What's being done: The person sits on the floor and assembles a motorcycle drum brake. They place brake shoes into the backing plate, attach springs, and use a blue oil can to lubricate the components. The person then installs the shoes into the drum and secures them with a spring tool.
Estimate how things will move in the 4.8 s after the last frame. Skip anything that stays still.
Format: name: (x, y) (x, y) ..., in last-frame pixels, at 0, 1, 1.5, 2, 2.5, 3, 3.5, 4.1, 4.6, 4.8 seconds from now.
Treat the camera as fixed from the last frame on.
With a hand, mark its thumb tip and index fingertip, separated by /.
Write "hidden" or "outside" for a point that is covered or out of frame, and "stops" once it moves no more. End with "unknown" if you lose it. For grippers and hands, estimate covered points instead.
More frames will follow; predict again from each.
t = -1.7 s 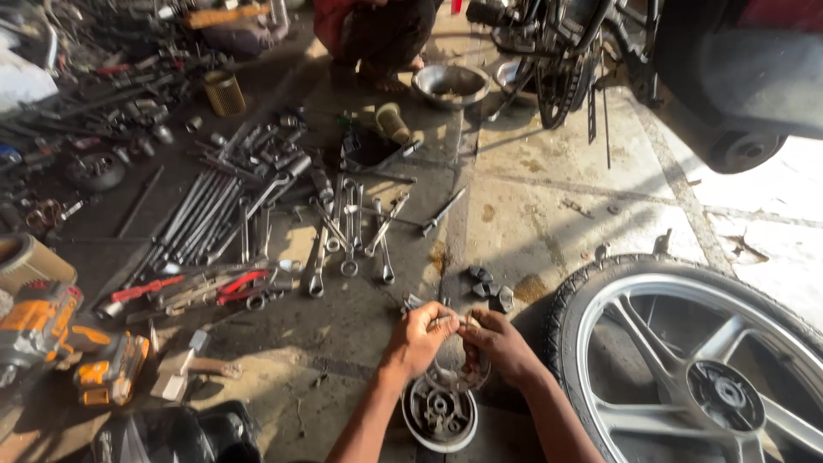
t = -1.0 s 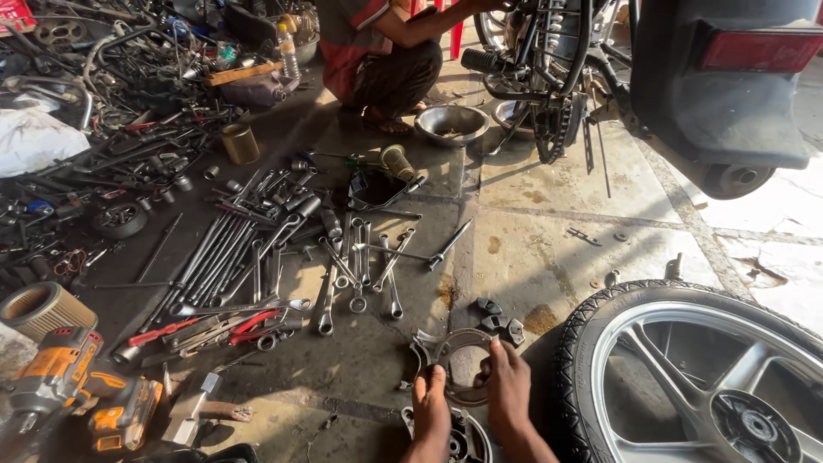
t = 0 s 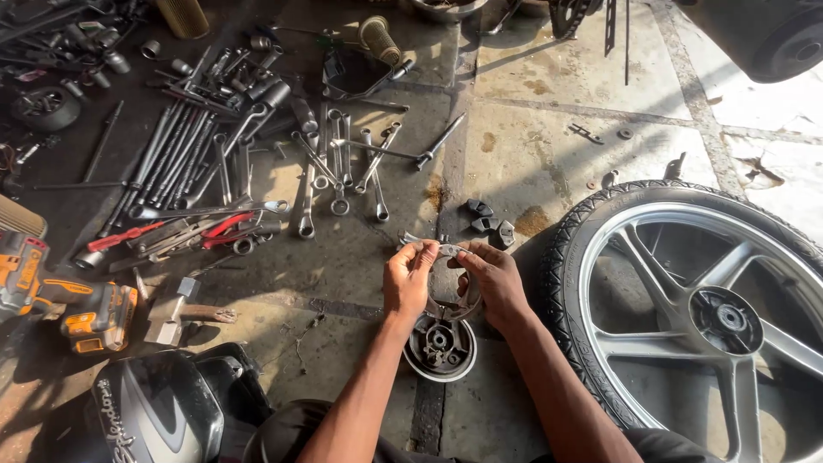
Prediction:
spring-linked pair of brake shoes: (451, 282) (455, 290) (463, 281) (467, 279) (456, 286) (451, 290) (450, 291) (459, 278) (472, 275) (481, 288)
left hand: (435, 246)/(437, 249) (444, 251)/(443, 253) (415, 253)/(416, 245) (440, 258)/(436, 251) (441, 264)/(432, 263) (443, 268)/(428, 273) (442, 273)/(426, 247) (456, 268)/(440, 253) (473, 279)/(457, 261) (487, 293)/(468, 276)
right hand: (462, 254)/(456, 252) (459, 255)/(455, 257) (478, 249)/(473, 250) (482, 248)/(477, 249) (465, 255)/(463, 256) (459, 261)/(459, 259) (455, 262)/(451, 263) (483, 234)/(467, 250) (519, 247)/(506, 260) (541, 259)/(516, 270)

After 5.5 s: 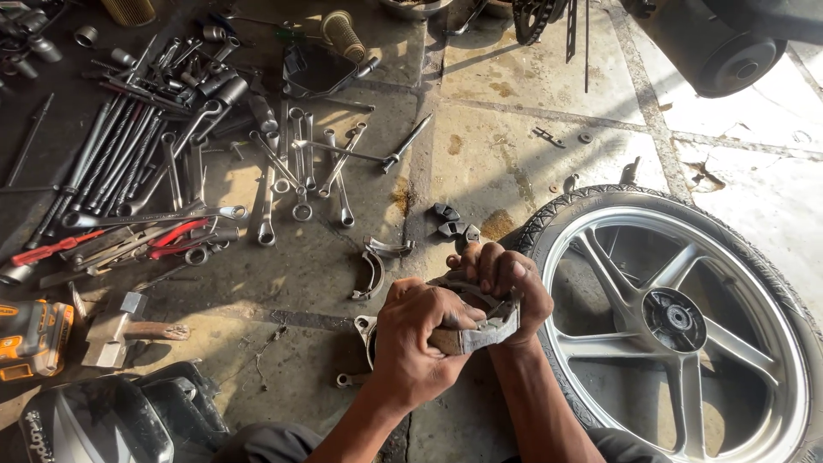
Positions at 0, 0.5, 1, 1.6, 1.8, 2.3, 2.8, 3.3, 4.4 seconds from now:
spring-linked pair of brake shoes: (476, 316) (480, 323) (467, 316) (402, 290) (406, 291) (408, 293) (412, 290) (416, 300) (415, 297)
left hand: (482, 327)/(466, 318) (491, 334)/(473, 327) (472, 319)/(461, 304) (391, 271)/(394, 252) (406, 265)/(401, 253) (407, 260)/(403, 258) (406, 257)/(404, 256) (405, 267)/(405, 265) (406, 258)/(412, 257)
right hand: (521, 265)/(506, 292) (515, 271)/(504, 301) (497, 254)/(489, 276) (419, 258)/(407, 262) (421, 255)/(410, 260) (422, 258)/(413, 267) (427, 254)/(416, 260) (421, 265)/(416, 271) (421, 259)/(421, 267)

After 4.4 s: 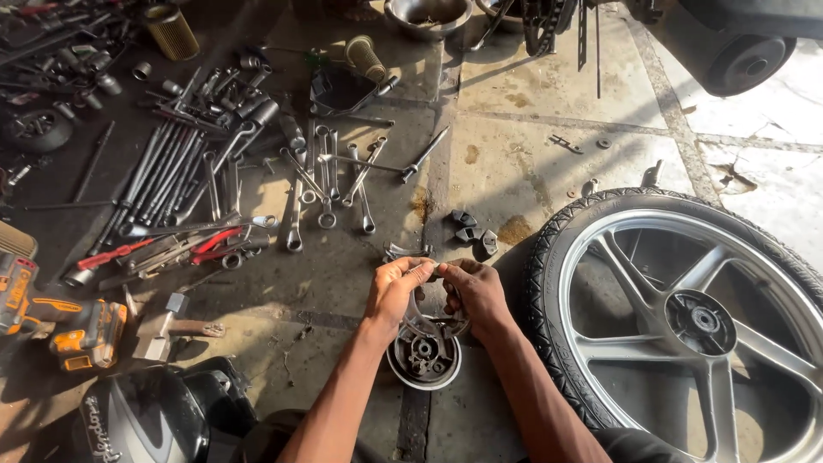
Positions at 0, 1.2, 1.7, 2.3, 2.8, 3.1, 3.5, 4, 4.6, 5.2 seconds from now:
spring-linked pair of brake shoes: (436, 301) (439, 296) (432, 294) (432, 292) (438, 300) (438, 300) (439, 300) (470, 312) (438, 339) (441, 335)
left hand: (427, 263)/(434, 263) (433, 266)/(436, 258) (431, 263)/(432, 263) (429, 258)/(430, 256) (429, 277)/(432, 259) (431, 273)/(433, 255) (433, 274)/(430, 259) (404, 359)/(398, 350) (417, 308)/(425, 318) (426, 309)/(431, 315)
right hand: (441, 264)/(442, 272) (448, 259)/(449, 266) (441, 263)/(441, 275) (436, 266)/(434, 259) (448, 266)/(441, 268) (445, 263)/(439, 268) (452, 266)/(445, 270) (483, 286)/(477, 289) (445, 309)/(440, 314) (449, 310)/(445, 317)

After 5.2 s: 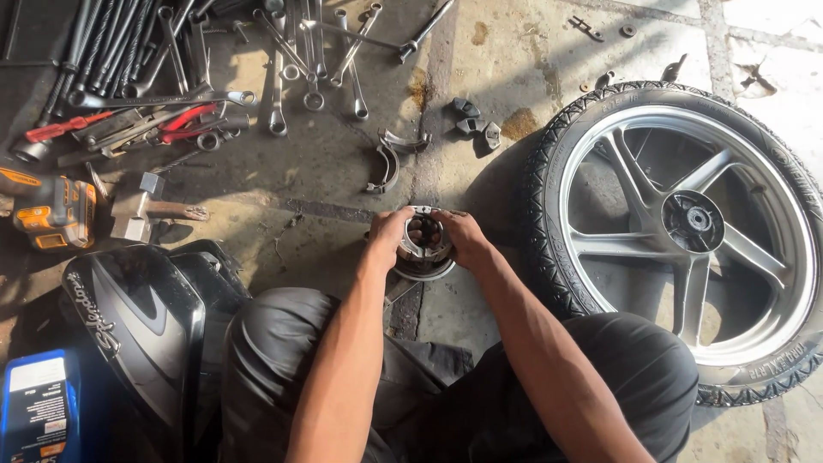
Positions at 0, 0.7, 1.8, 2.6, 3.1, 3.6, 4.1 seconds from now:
spring-linked pair of brake shoes: (426, 237) (423, 234) (431, 221) (424, 231) (435, 223) (432, 238) (429, 226)
left hand: (411, 210)/(416, 216) (420, 199)/(416, 210) (406, 189)/(414, 209) (428, 202)/(424, 207) (431, 186)/(430, 199) (428, 193)/(412, 183) (413, 188)/(416, 197)
right hand: (435, 212)/(430, 219) (432, 209)/(430, 206) (439, 209)/(438, 216) (440, 201)/(433, 206) (452, 193)/(444, 197) (439, 198)/(441, 187) (454, 200)/(450, 198)

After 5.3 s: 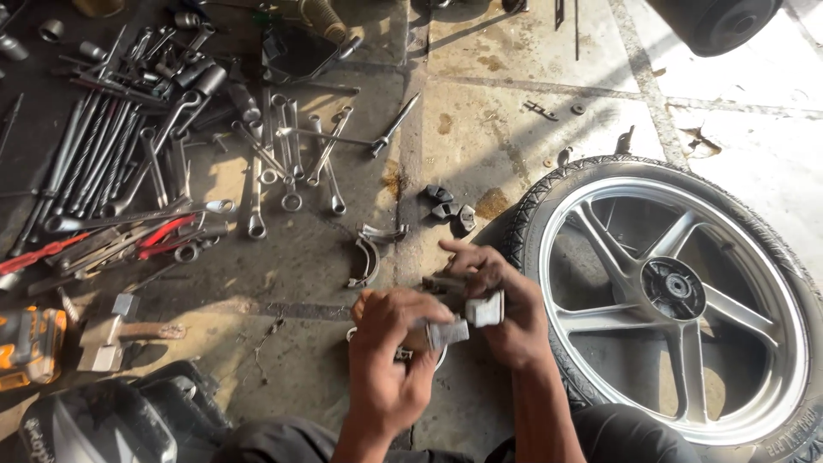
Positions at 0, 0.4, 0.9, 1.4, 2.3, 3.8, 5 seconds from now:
spring-linked pair of brake shoes: (460, 313) (474, 315) (450, 272) (433, 269) (451, 265) stops
round metal brake backing plate: (411, 345) (411, 345) (411, 345) (411, 345) (411, 325) (329, 414) (405, 285)
blue oil can with long spout: hidden hidden hidden hidden hidden outside (465, 372)
left hand: (444, 333)/(442, 314) (469, 355)/(463, 340) (452, 286)/(440, 266) (421, 249)/(396, 245) (378, 345)/(363, 303) outside (408, 320)/(370, 307)
right hand: (453, 299)/(466, 303) (462, 345)/(473, 257) (459, 298)/(450, 263) (453, 278)/(449, 285) (432, 311)/(450, 309) outside (503, 351)/(482, 365)

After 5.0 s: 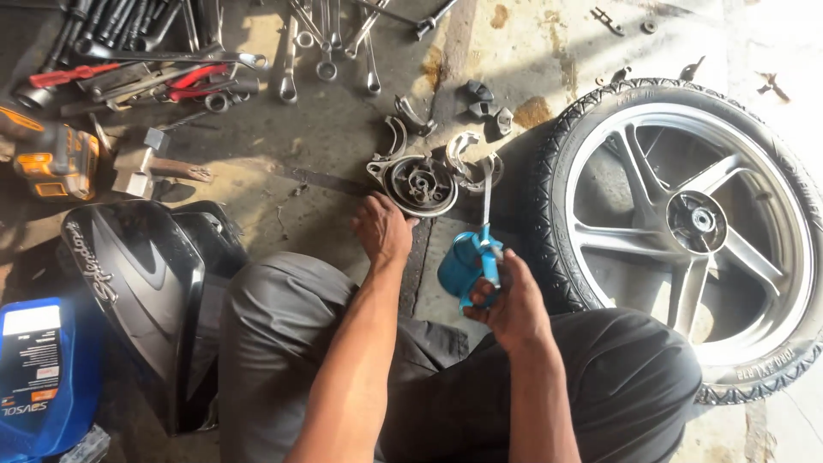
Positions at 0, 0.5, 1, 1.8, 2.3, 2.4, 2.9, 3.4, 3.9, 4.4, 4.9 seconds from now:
round metal brake backing plate: (419, 185) (434, 211) (442, 195) (448, 180) (448, 176) (447, 177) (448, 178) (450, 176) (445, 173) (434, 196) (425, 196)
blue oil can with long spout: (468, 266) (484, 292) (466, 307) (460, 304) (446, 310) (443, 308) (440, 311) (439, 310) (444, 296) (326, 113) (316, 150)
left hand: (417, 220)/(382, 201) (414, 198)/(400, 198) (411, 174)/(415, 176) (429, 189)/(428, 197) (428, 190)/(431, 191) (428, 190)/(431, 191) (430, 190)/(432, 192) (429, 191)/(430, 195) (427, 185)/(427, 187) (393, 193)/(398, 186) (387, 184)/(394, 170)
right hand: (510, 251)/(485, 263) (549, 293)/(500, 297) (524, 298)/(480, 312) (503, 299)/(467, 311) (494, 310)/(454, 312) (491, 309)/(452, 311) (490, 311)/(449, 310) (487, 311)/(460, 325) (495, 302)/(452, 301) (340, 81)/(342, 97) (451, 167)/(470, 159)

